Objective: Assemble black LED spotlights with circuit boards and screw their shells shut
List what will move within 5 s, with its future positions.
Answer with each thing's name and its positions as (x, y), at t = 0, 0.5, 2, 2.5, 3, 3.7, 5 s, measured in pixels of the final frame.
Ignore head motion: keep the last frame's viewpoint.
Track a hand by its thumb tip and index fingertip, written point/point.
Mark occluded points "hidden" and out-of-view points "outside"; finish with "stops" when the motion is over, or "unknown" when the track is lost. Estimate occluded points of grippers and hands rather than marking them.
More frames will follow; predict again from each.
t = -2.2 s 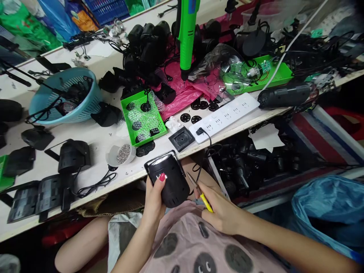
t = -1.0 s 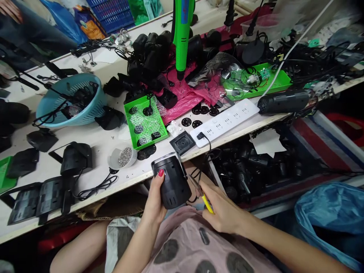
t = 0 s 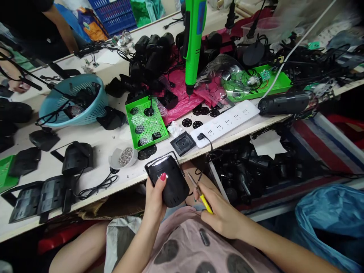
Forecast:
left hand: (165, 171)/(162, 166) (178, 182)/(162, 164) (168, 169)/(177, 172) (176, 181)/(161, 165) (170, 176)/(165, 167) (177, 181)/(164, 168) (167, 169)/(176, 172)
right hand: (205, 212)/(197, 201) (209, 220)/(200, 209) (206, 204)/(200, 197) (200, 217)/(194, 204) (203, 211)/(199, 204) (206, 220)/(199, 208) (208, 202)/(201, 194)

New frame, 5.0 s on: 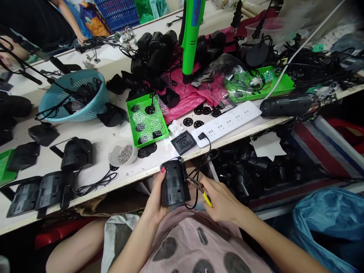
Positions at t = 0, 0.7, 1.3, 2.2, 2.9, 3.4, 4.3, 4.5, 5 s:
yellow-handled pliers: (204, 193) (204, 193) (203, 202) stops
left hand: (167, 168)/(176, 171) (172, 171)/(185, 179) (170, 172)/(172, 172) (172, 170)/(178, 173) (155, 166)/(166, 165) (154, 168)/(168, 169) unknown
right hand: (207, 202)/(200, 194) (207, 197)/(202, 196) (206, 210)/(203, 203) (206, 206)/(202, 200) (207, 222)/(199, 211) (207, 212)/(200, 201) (204, 218)/(196, 208) (205, 208)/(199, 201) (206, 216)/(197, 205)

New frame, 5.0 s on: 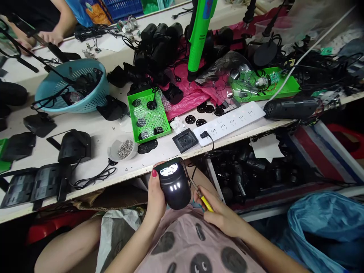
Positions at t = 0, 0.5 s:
right hand: (205, 214)/(196, 203) (207, 198)/(202, 194)

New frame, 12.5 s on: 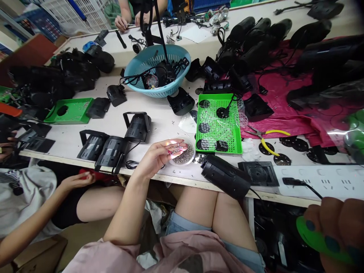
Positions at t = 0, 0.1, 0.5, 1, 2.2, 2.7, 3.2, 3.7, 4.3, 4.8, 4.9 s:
green electric screwdriver: hidden hidden hidden hidden (181, 102) hidden (244, 86) hidden hidden hidden hidden
handful of small silver screws: (176, 149) (175, 149) (176, 150) (177, 151) (169, 154) (174, 153) (173, 155) (169, 159) hidden hidden hidden
left hand: (173, 153)/(183, 142) (173, 153)/(183, 142) (171, 155)/(183, 142) (171, 142)/(184, 140) (166, 143)/(175, 143) (170, 143)/(178, 145) (174, 142)/(171, 147) (171, 145)/(174, 151) (181, 154)/(191, 156) (207, 167)/(206, 159) (221, 176)/(218, 160)

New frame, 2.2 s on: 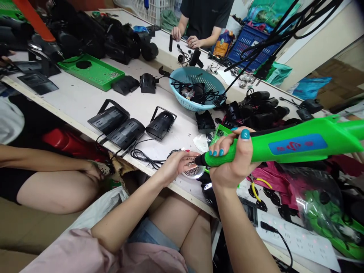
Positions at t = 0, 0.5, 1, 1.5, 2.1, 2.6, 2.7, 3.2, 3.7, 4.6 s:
green electric screwdriver: (282, 146) (321, 159) (328, 159) (343, 169) outside outside outside outside outside outside
handful of small silver screws: (189, 162) (194, 164) (194, 164) (197, 168) hidden hidden hidden hidden hidden hidden
left hand: (191, 151)/(199, 155) (193, 153)/(203, 158) (198, 153)/(197, 158) (206, 157)/(203, 162) (212, 168)/(211, 173) (228, 188)/(223, 180) (233, 200)/(230, 185) (227, 204)/(227, 186) stops
right hand: (246, 130)/(238, 134) (300, 138)/(280, 138) (300, 139)/(282, 138) (308, 145)/(289, 144) (343, 174)/(316, 167) outside outside outside/(344, 207) (361, 203)/(331, 197) outside/(329, 192)

